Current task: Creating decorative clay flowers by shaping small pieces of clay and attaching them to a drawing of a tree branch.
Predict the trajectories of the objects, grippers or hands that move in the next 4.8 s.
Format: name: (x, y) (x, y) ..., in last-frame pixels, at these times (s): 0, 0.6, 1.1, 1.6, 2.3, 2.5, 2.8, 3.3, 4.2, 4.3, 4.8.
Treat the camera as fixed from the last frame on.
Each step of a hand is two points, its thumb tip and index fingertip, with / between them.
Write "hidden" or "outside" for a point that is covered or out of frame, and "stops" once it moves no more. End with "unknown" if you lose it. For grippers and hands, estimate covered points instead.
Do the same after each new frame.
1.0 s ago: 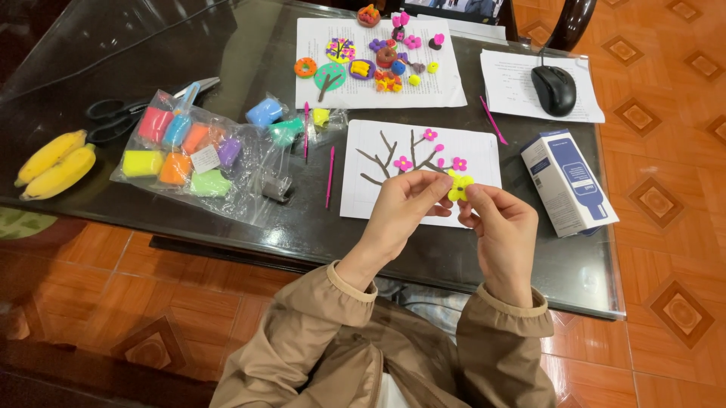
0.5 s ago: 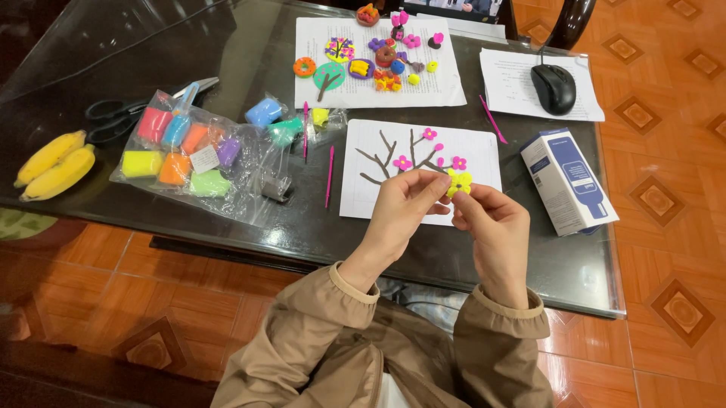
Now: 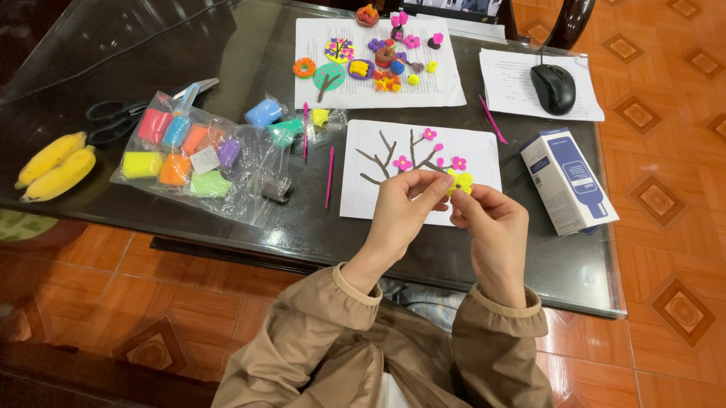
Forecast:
yellow clay flower: (459, 184) (460, 181) (457, 182) (445, 152) (367, 149) (369, 148) (374, 120) (375, 126) (390, 134) stops
left hand: (455, 177)/(454, 177) (459, 181)/(455, 179) (452, 183)/(449, 179) (362, 180)/(363, 176) (359, 195)/(357, 197) stops
right hand: (453, 191)/(454, 191) (456, 190)/(456, 192) (458, 188)/(457, 188) (445, 155)/(448, 153) (371, 145)/(372, 148) (373, 143)/(375, 144) (383, 119)/(382, 122) (383, 122)/(381, 125) (398, 130)/(397, 134) stops

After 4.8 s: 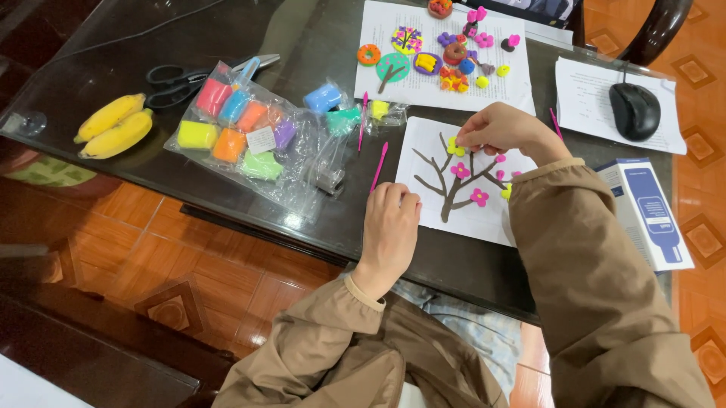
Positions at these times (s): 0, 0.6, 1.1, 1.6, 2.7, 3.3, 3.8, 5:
right hand: (464, 143)/(461, 145) (469, 136)/(465, 139) (472, 140)/(472, 140) (465, 144)/(466, 141) (457, 151)/(456, 144) (476, 157)/(463, 151) (471, 151)/(465, 146) (491, 155)/(469, 138)

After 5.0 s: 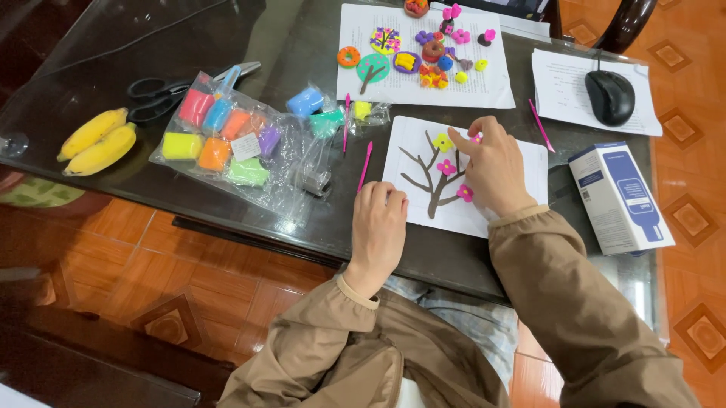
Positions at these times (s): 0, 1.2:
right hand: (473, 148)/(451, 133) (658, 197)/(634, 231)

